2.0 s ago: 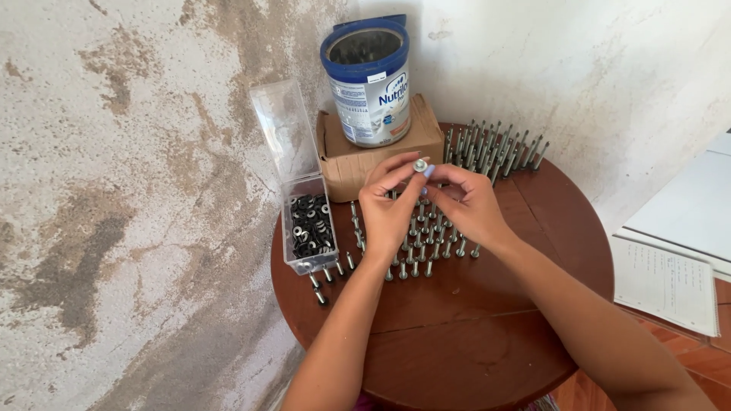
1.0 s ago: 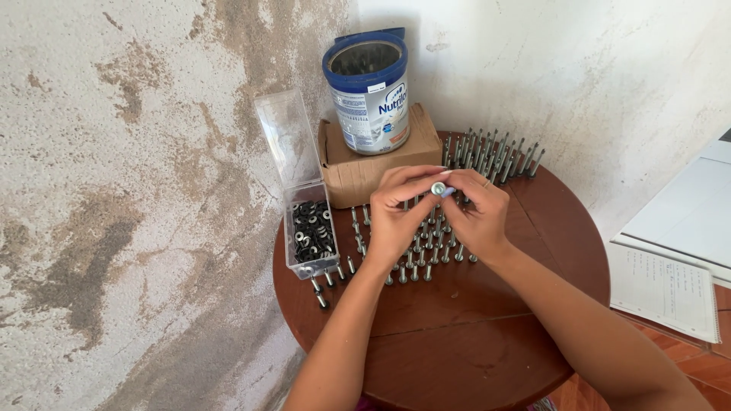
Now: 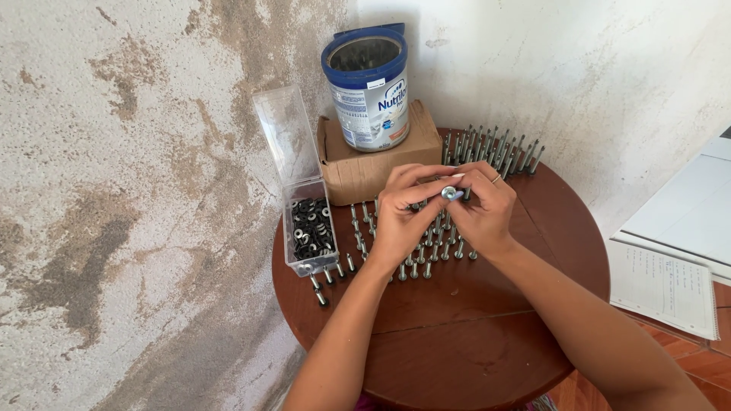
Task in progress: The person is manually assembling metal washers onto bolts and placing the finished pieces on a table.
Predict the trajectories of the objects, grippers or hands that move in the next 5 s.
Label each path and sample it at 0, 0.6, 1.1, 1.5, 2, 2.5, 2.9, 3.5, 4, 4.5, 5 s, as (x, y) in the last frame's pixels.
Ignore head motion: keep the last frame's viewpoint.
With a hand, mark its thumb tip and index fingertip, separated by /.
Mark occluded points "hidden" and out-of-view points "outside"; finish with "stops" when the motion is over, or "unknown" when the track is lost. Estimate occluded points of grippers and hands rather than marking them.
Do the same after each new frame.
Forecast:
long silver bolt with washer: (449, 194) (444, 191) (445, 190) (423, 180) (411, 172) (417, 93) (366, 59) hidden hidden hidden hidden
long silver bolt with washer: (537, 159) (537, 159) (537, 159) (537, 159) (537, 159) (537, 159) (537, 159) (537, 159) (535, 162) (547, 180) (414, 181)
left hand: (453, 193)/(457, 176) (450, 191)/(452, 174) (452, 190)/(455, 173) (437, 181)/(437, 170) (413, 168)/(415, 157) (451, 192)/(450, 183) (452, 202)/(456, 195) (451, 203)/(456, 196) (453, 203)/(458, 199) (456, 204)/(460, 198) (446, 190)/(443, 170)
right hand: (446, 177)/(454, 191) (440, 182)/(437, 184) (442, 183)/(443, 188) (416, 195)/(427, 195) (428, 184)/(427, 176) (436, 87)/(433, 84) (371, 51)/(367, 51) (490, 104)/(511, 111) (542, 144)/(547, 148) (555, 164)/(559, 170) (439, 163)/(434, 157)

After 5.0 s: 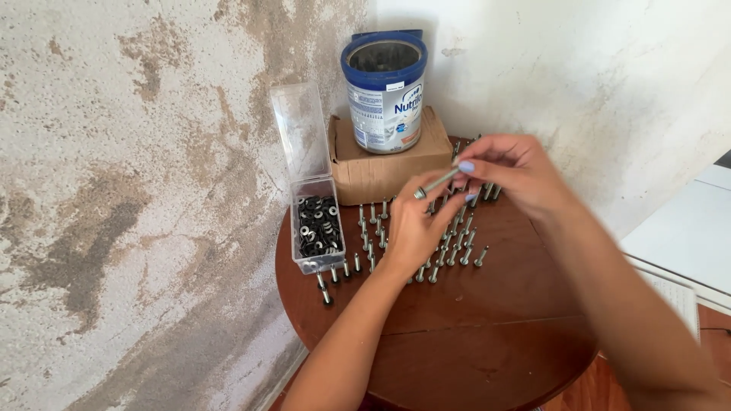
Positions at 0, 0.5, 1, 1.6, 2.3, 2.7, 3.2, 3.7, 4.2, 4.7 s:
long silver bolt with washer: (439, 182) (429, 171) (443, 175) (454, 187) (461, 190) (466, 192) (459, 185) (437, 177) stops
left hand: (465, 193)/(464, 173) (435, 168)/(434, 155) (449, 180)/(448, 165) (460, 187)/(461, 169) (464, 189)/(468, 171) (469, 193)/(473, 175) (466, 189)/(465, 168) (446, 177)/(438, 160) (449, 177)/(442, 162) (450, 180)/(449, 164)
right hand: (461, 166)/(456, 160) (441, 183)/(436, 175) (443, 189)/(440, 182) (450, 185)/(452, 186) (454, 183)/(451, 184) (460, 178)/(459, 187) (452, 183)/(467, 192) (431, 198)/(425, 192) (429, 204)/(427, 195) (431, 204)/(432, 196)

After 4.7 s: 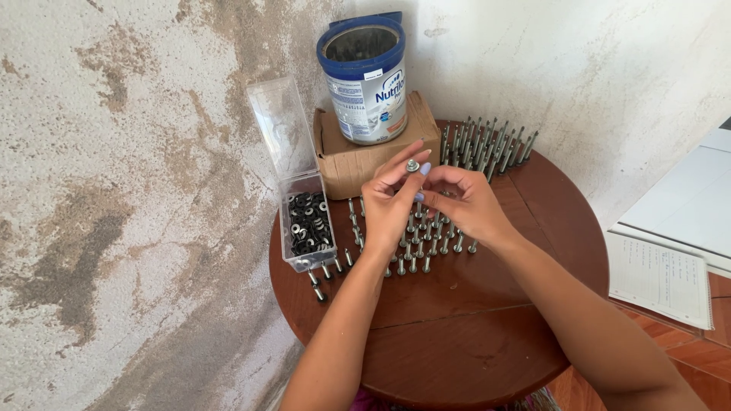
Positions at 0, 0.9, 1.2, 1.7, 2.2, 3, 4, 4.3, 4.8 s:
long silver bolt with washer: (413, 172) (429, 171) (408, 165) (423, 108) (371, 41) hidden hidden hidden hidden
long silver bolt with washer: (529, 146) (529, 146) (529, 146) (529, 146) (529, 146) (529, 146) (581, 95) (466, 106) (415, 161)
left hand: (433, 170)/(430, 153) (439, 174)/(440, 157) (410, 156)/(409, 154) (424, 160)/(422, 155) (425, 168)/(430, 162) (430, 171)/(434, 164) (451, 179)/(454, 179) (443, 169)/(444, 162) (412, 159)/(408, 149)
right hand: (416, 196)/(417, 187) (419, 184)/(431, 178) (423, 178)/(422, 168) (449, 105)/(456, 99) (372, 26)/(387, 33) (539, 124)/(535, 107) (561, 93)/(559, 101) (496, 108)/(503, 94) (435, 173)/(437, 162)

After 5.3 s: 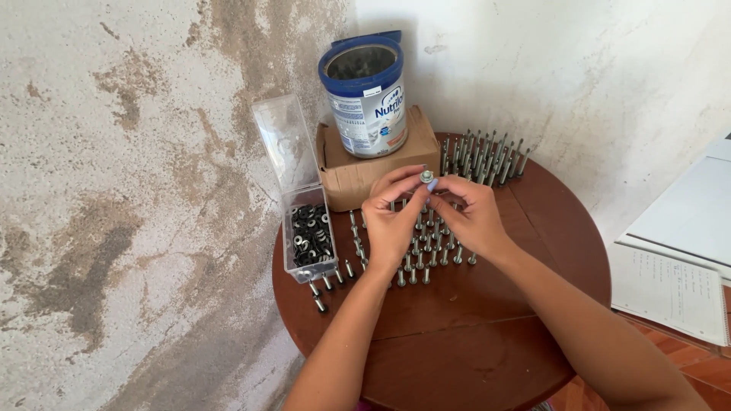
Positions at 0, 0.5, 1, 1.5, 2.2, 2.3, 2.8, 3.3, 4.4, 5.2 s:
long silver bolt with washer: (427, 178) (423, 184) (426, 185) (422, 183) (446, 199) (444, 198) (443, 198) (441, 198) (414, 183) (381, 99)
left hand: (434, 186)/(429, 173) (433, 187)/(428, 174) (438, 186)/(433, 175) (435, 185)/(429, 177) (450, 199)/(448, 187) (448, 197)/(447, 186) (449, 198)/(450, 185) (448, 199)/(449, 184) (420, 174)/(410, 165) (420, 171)/(422, 168)
right hand: (425, 195)/(421, 188) (420, 201)/(418, 200) (417, 203)/(426, 198) (418, 203)/(412, 197) (440, 190)/(429, 182) (438, 189)/(427, 181) (439, 186)/(436, 184) (437, 185)/(441, 190) (423, 200)/(421, 195) (415, 104)/(409, 100)

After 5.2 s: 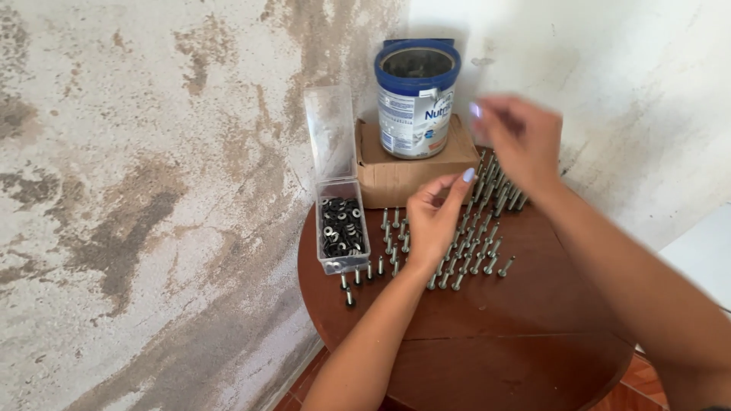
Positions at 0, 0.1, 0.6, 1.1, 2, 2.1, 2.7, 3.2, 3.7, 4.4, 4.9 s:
long silver bolt with washer: (447, 99) (434, 62) hidden hidden hidden hidden hidden hidden hidden hidden hidden
long silver bolt with washer: (566, 182) (566, 182) (566, 182) (566, 182) (560, 188) (561, 187) (552, 196) (478, 170) (481, 182) (479, 189) (484, 189)
left hand: (474, 176)/(474, 174) (468, 175)/(479, 183) (456, 171)/(475, 179) (462, 174)/(480, 183) (467, 179)/(486, 191) (467, 178)/(487, 192) (482, 185)/(493, 191) (467, 175)/(473, 165) (484, 185)/(483, 177) (487, 189)/(483, 180) (491, 194)/(487, 182)
right hand: (479, 109)/(473, 104) (454, 65)/(451, 64) (444, 67)/(428, 71) (542, 125)/(539, 116) (569, 181)/(566, 177) (569, 183)/(568, 178) (560, 189)/(544, 188) (493, 186)/(487, 168) (469, 205)/(463, 195) (465, 211)/(467, 207) (467, 206)/(466, 198)

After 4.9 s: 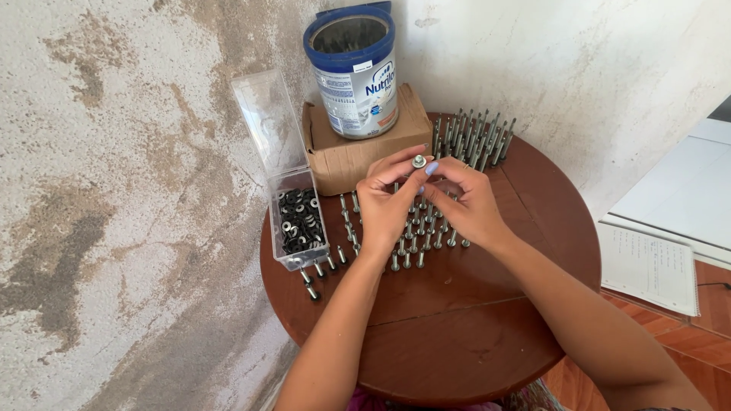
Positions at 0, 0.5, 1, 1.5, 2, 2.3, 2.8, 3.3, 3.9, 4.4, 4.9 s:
long silver bolt with washer: (419, 167) (432, 182) (434, 187) (423, 171) (419, 170) (421, 171) (431, 168) (440, 180) (432, 175) (427, 165) (435, 175)
left hand: (435, 168)/(430, 157) (446, 183)/(447, 169) (452, 186)/(454, 172) (441, 175)/(430, 151) (433, 167)/(426, 156) (433, 168)/(425, 155) (437, 172)/(430, 159) (451, 186)/(444, 169) (449, 179)/(443, 164) (416, 160)/(419, 155) (427, 166)/(440, 186)
right hand: (415, 183)/(413, 175) (432, 176)/(427, 172) (430, 175)/(434, 176) (416, 192)/(425, 189) (416, 185)/(412, 179) (413, 189)/(409, 184) (418, 189)/(429, 184) (429, 179)/(430, 170) (425, 178)/(433, 168) (432, 171)/(437, 161) (432, 179)/(438, 172)

